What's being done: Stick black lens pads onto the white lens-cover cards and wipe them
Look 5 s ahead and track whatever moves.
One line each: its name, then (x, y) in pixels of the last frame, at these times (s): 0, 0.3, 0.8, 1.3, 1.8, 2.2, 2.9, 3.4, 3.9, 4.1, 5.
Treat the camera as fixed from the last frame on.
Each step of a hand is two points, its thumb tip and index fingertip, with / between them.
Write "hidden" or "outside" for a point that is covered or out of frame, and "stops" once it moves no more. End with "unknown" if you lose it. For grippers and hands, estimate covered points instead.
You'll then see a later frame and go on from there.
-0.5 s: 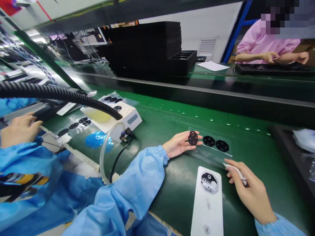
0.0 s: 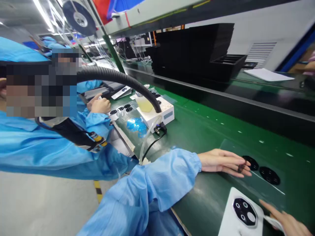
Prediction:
black octagonal lens pad: (242, 168) (239, 174) (234, 182) (225, 171) (230, 180) (238, 192) (239, 195) (238, 194) (238, 194) (238, 195) (236, 193)
small white wiping cloth: (277, 215) (268, 213) (253, 209) (253, 209) (252, 208) (252, 208) (251, 208) (252, 208) (251, 208) (251, 208) (262, 212)
left hand: (243, 162)/(250, 166) (249, 173)/(254, 173) (237, 195)/(241, 179) (225, 179)/(232, 167) (229, 190)/(240, 178) (233, 203)/(243, 183) (234, 205)/(243, 189) (234, 204)/(242, 188) (235, 204)/(242, 188) (235, 205)/(243, 189) (234, 200)/(243, 187)

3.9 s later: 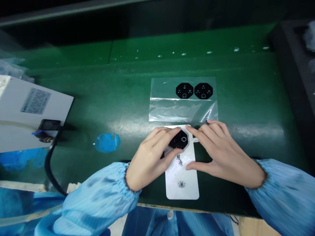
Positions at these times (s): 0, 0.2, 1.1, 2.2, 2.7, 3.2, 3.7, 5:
black octagonal lens pad: (180, 140) (180, 140) (178, 140) (178, 140) (178, 140) (177, 139) (177, 141) outside
white lens-cover card: (181, 163) (181, 163) (181, 163) (181, 163) (181, 163) (181, 163) (181, 163) outside
small white wiping cloth: (196, 140) (196, 139) (204, 137) (204, 137) (203, 137) (196, 143) (215, 144) hidden
left hand: (181, 150)/(182, 130) (182, 150)/(183, 130) (179, 148)/(181, 128) (178, 148)/(179, 124) (178, 148)/(180, 123) (182, 158)/(177, 125) (181, 158)/(180, 125) (263, 178)/(287, 167)
right hand: (185, 166)/(186, 126) (185, 166)/(187, 127) (186, 167)/(184, 134) (186, 166)/(184, 133) (187, 166)/(183, 133) (184, 165)/(176, 140) (197, 148)/(196, 130) outside

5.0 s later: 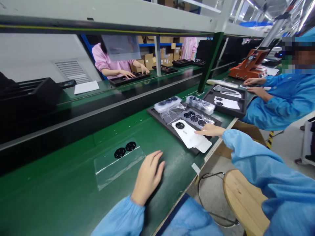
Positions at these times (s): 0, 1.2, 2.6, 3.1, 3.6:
black octagonal lens pad: (180, 125) (125, 125) hidden (86, 120) (90, 120)
white lens-cover card: (187, 134) (146, 146) hidden (94, 127) (97, 126)
small stack of white lens-cover cards: (197, 140) (163, 156) hidden (96, 127) (97, 127)
left hand: (163, 164)/(163, 154) (128, 126)/(138, 112) (31, 177)/(46, 167) (71, 172)/(74, 170) (72, 174)/(76, 170)
right hand: (194, 135)/(206, 134) (159, 141)/(156, 144) unknown

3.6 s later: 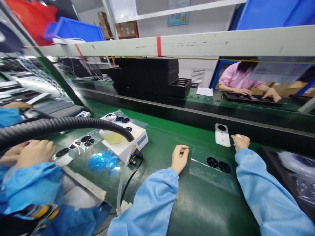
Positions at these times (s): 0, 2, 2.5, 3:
black octagonal lens pad: (222, 128) (238, 129) (234, 125) (231, 121)
white lens-cover card: (222, 135) (236, 134) (232, 130) (229, 126)
small stack of white lens-cover cards: (222, 136) (236, 137) (231, 132) (227, 127)
left hand: (187, 150)/(188, 149) (233, 135)/(228, 133) unknown

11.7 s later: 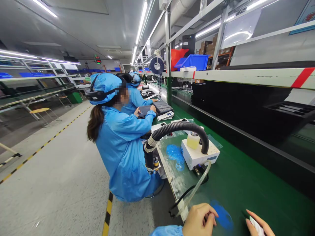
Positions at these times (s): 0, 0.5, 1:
left hand: (211, 217)/(218, 219) (212, 217)/(219, 220) (208, 222)/(212, 223)

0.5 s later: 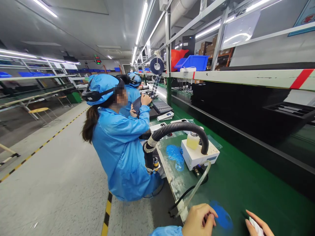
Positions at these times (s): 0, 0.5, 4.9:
small white wiping cloth: hidden (258, 231) (268, 227)
left hand: (211, 218)/(218, 220) (208, 222)/(212, 224) (243, 176)/(242, 176)

